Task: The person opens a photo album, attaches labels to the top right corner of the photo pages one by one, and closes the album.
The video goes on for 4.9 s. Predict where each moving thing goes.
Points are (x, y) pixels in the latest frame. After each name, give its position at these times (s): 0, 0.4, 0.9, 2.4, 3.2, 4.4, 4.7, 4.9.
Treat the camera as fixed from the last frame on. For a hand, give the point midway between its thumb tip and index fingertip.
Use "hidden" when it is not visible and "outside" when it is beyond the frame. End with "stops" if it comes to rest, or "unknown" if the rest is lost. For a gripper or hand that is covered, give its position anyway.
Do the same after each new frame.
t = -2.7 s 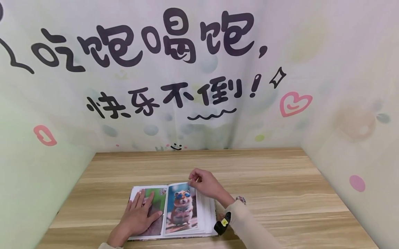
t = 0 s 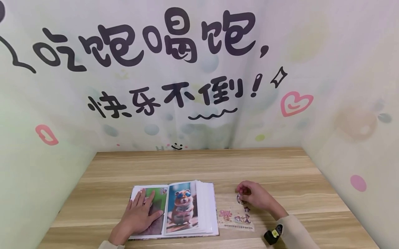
clear sticker sheet: (234, 212) (235, 211) (235, 213) (237, 213) (241, 198) (223, 212) (222, 214) (217, 214)
round cartoon sticker: (241, 199) (241, 198) (242, 200) (243, 200) (249, 187) (223, 199) (222, 199) (220, 198)
left hand: (158, 201) (158, 201) (158, 201) (158, 201) (169, 192) (212, 193) stops
right hand: (237, 195) (237, 194) (238, 194) (237, 194) (242, 181) (214, 192) (213, 192) (214, 188)

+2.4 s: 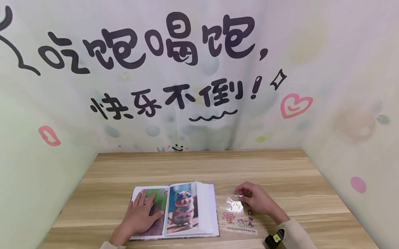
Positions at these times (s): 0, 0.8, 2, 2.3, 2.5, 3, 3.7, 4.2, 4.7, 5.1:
clear sticker sheet: (237, 214) (240, 197) (223, 211) (222, 213) (217, 212) (213, 215) (208, 220) stops
round cartoon sticker: (243, 201) (249, 188) (223, 200) (222, 199) (220, 198) (218, 202) (216, 207) stops
left hand: (158, 202) (169, 192) (213, 193) (213, 193) (211, 192) (210, 193) stops
right hand: (237, 195) (242, 182) (214, 192) (213, 192) (215, 189) (213, 194) (213, 200) stops

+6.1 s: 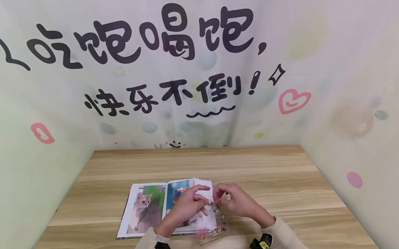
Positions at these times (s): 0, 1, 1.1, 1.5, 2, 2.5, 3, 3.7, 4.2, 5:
clear sticker sheet: (209, 221) (223, 214) (223, 214) (227, 213) (231, 212) (234, 212) stops
round cartoon sticker: (215, 206) (222, 193) (222, 193) (222, 190) (222, 186) (224, 184) (227, 179) (223, 180) (220, 181) (209, 183)
left hand: (208, 194) (206, 196) (206, 196) (212, 196) (215, 196) (218, 194) (218, 190) (196, 183) (185, 189) (192, 204)
right hand: (214, 200) (223, 186) (223, 185) (224, 184) (225, 183) (228, 180) (230, 176) (227, 177) (224, 177) (212, 179)

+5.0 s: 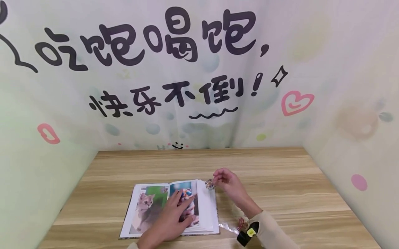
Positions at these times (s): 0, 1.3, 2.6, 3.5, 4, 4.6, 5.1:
round cartoon sticker: (211, 184) (192, 186) stops
right hand: (214, 180) (195, 180) (192, 182) stops

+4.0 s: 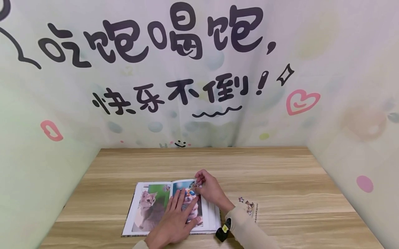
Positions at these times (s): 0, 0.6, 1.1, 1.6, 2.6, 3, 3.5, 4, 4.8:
right hand: (194, 183) (195, 183) (195, 183) (196, 182) (201, 179) (202, 183) (202, 193) unknown

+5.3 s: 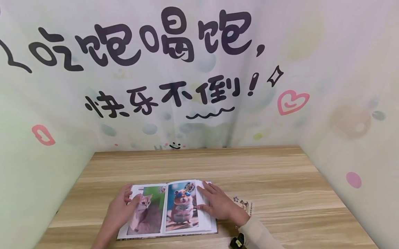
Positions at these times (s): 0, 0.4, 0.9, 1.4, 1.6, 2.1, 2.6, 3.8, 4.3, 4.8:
photo album: (168, 209) (168, 209) (168, 209) (167, 208) (167, 208) (169, 207) (175, 206) (187, 206) stops
left hand: (136, 189) (129, 193) (129, 193) (128, 187) (128, 184) (134, 181) (145, 177) (174, 179) (185, 182) (194, 186)

